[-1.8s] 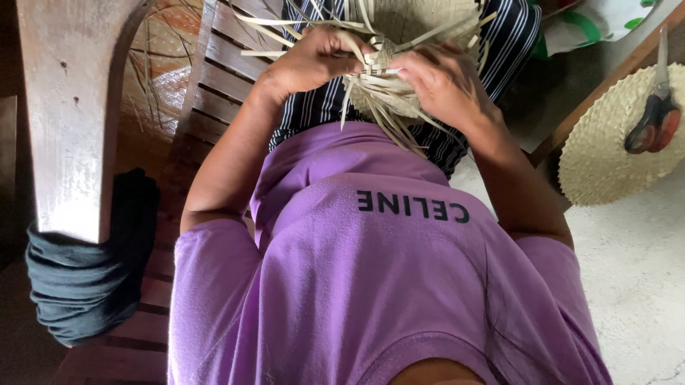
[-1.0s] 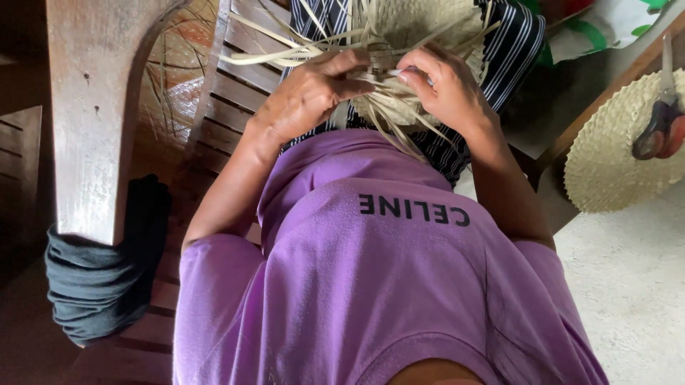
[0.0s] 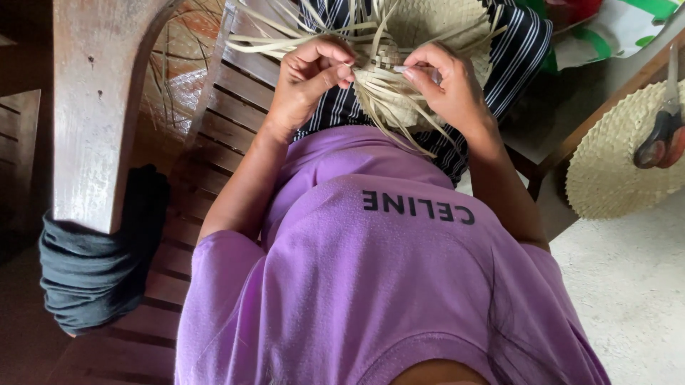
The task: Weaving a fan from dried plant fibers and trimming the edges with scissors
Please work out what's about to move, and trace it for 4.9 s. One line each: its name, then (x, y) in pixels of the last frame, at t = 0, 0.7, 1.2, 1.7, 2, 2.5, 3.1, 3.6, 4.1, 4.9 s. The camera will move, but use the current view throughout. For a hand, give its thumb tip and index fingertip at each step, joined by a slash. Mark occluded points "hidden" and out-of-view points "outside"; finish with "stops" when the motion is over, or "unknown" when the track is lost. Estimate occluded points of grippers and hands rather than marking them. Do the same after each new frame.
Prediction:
woven straw fan with loose strips: (401, 56) (400, 54) (399, 56) (403, 56) (404, 57) (413, 56) (415, 55) (416, 56) (416, 59) (415, 47)
small white-handled metal tool: (398, 68) (396, 70) (397, 70) (395, 77) (396, 79) (410, 76) hidden hidden hidden hidden
left hand: (351, 72)/(348, 62) (364, 72)/(355, 72) (363, 71)/(356, 71) (366, 72)/(356, 78) (372, 78)/(364, 78) (381, 79)/(378, 73) (387, 77)/(387, 74) (386, 75)/(384, 75) (386, 77)/(387, 74) (434, 272)/(474, 259)
right hand: (409, 71)/(408, 71) (406, 72)/(405, 71) (406, 72)/(405, 69) (405, 79)/(405, 73) (408, 84)/(404, 73) (421, 75)/(413, 65) (444, 78)/(417, 62) (448, 83)/(415, 65) (454, 88)/(417, 66) (453, 71)/(422, 53)

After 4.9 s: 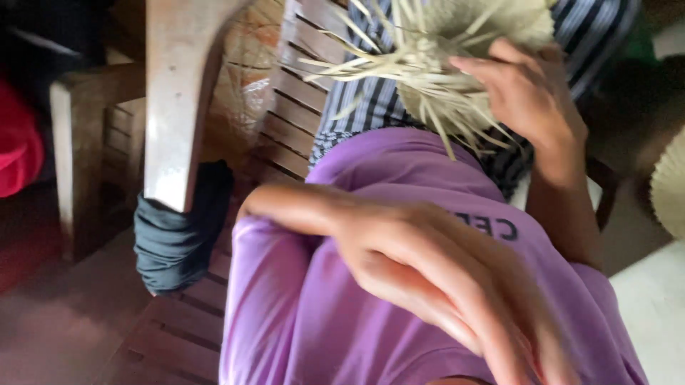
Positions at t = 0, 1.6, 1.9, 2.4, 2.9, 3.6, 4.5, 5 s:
woven straw fan with loose strips: (447, 51) (463, 63) (461, 63) (455, 74) (454, 71) (453, 74) (449, 75) (442, 78)
small white-handled metal tool: hidden (480, 85) (477, 89) (471, 95) (453, 92) (441, 98) (441, 94) (426, 112)
left hand: (429, 271)/(468, 260) (466, 379)/outside (447, 359)/outside (399, 98)/(388, 73) (428, 94)/(426, 81) (433, 103)/(435, 83) (424, 97)/(425, 82) (411, 110)/(423, 87)
right hand: (490, 72)/(455, 57) (491, 88)/(477, 77) (522, 98)/(483, 74) (453, 96)/(457, 89) (437, 103)/(445, 101) (440, 111)/(453, 108) (431, 107)/(450, 107) (411, 117)/(423, 105)

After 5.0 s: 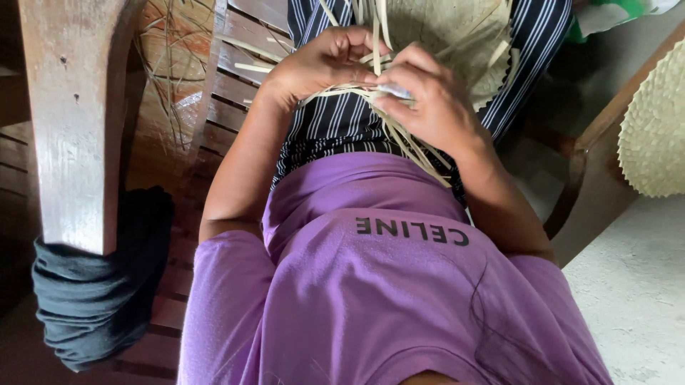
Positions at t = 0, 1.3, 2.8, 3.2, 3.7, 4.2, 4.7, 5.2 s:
woven straw fan with loose strips: (407, 48) (403, 57) (416, 62) (416, 62) (413, 66) (409, 68) (402, 73) (399, 77)
small white-handled metal tool: (392, 90) (384, 74) (422, 74) (424, 75) (432, 71) (427, 74) stops
left hand: (377, 86)/(388, 58) (376, 98)/(384, 54) (388, 102)/(399, 55) (396, 99)/(401, 57) (392, 90)/(396, 59) (371, 99)/(390, 50) (347, 99)/(338, 75) (356, 94)/(357, 87)
right hand: (376, 96)/(387, 82) (380, 74)/(384, 72) (418, 89)/(433, 81) (423, 89)/(438, 85) (426, 86)/(437, 79) (413, 90)/(425, 84) (408, 91)/(421, 90) (407, 94)/(420, 92)

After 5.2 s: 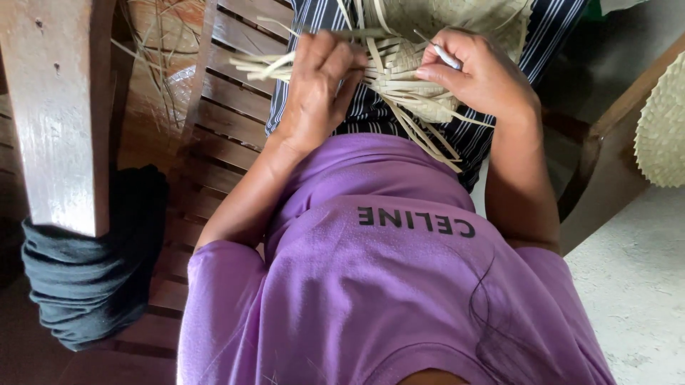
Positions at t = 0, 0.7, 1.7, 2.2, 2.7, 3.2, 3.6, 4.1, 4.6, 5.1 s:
woven straw fan with loose strips: (411, 51) (413, 47) (417, 47) (420, 41) (422, 42) (412, 37) (411, 33) (410, 31) (411, 30) (415, 34)
left hand: (364, 70)/(365, 62) (373, 82)/(367, 65) (376, 83)/(371, 75) (381, 77)/(381, 83) (384, 75)/(379, 86) (378, 67)/(377, 79) (380, 69)/(380, 76) (382, 66)/(384, 72) (380, 65)/(375, 83) (383, 67)/(377, 81)
right hand: (418, 71)/(432, 70) (419, 71)/(431, 70) (419, 76)/(431, 74) (423, 71)/(436, 69) (425, 62)/(443, 49) (431, 75)/(409, 61) (428, 58)/(406, 47) (429, 62)/(404, 50) (414, 59)/(399, 52) (422, 62)/(405, 52)

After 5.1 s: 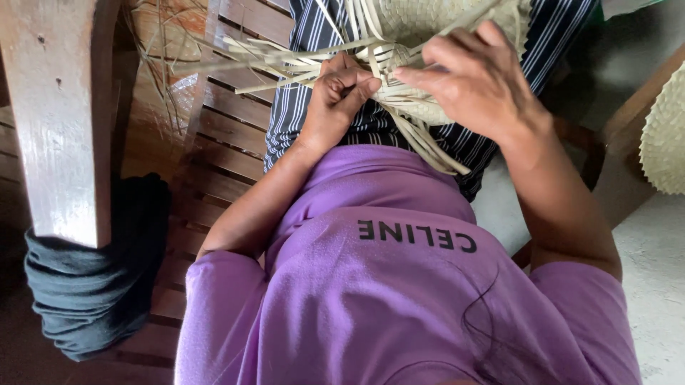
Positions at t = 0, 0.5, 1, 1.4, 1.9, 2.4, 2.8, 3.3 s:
woven straw fan with loose strips: (411, 50) (409, 54) (438, 26) (438, 24) (440, 20) (426, 21) (422, 20) (421, 17)
small white-handled metal tool: hidden (421, 72) (436, 60) (421, 49) (439, 47) hidden hidden hidden
left hand: (379, 82)/(374, 95) (382, 88)/(380, 93) (404, 62)/(407, 58) (395, 49)/(387, 54) (399, 58)/(376, 58) (388, 54)/(377, 66) (390, 57)/(381, 60) (390, 47)/(377, 63)
right hand: (419, 76)/(401, 68) (411, 82)/(420, 69) (431, 51)/(429, 52) (408, 53)/(416, 56) (408, 58)/(405, 48) (452, 67)/(418, 42) (444, 69)/(419, 40) (431, 58)/(415, 27)

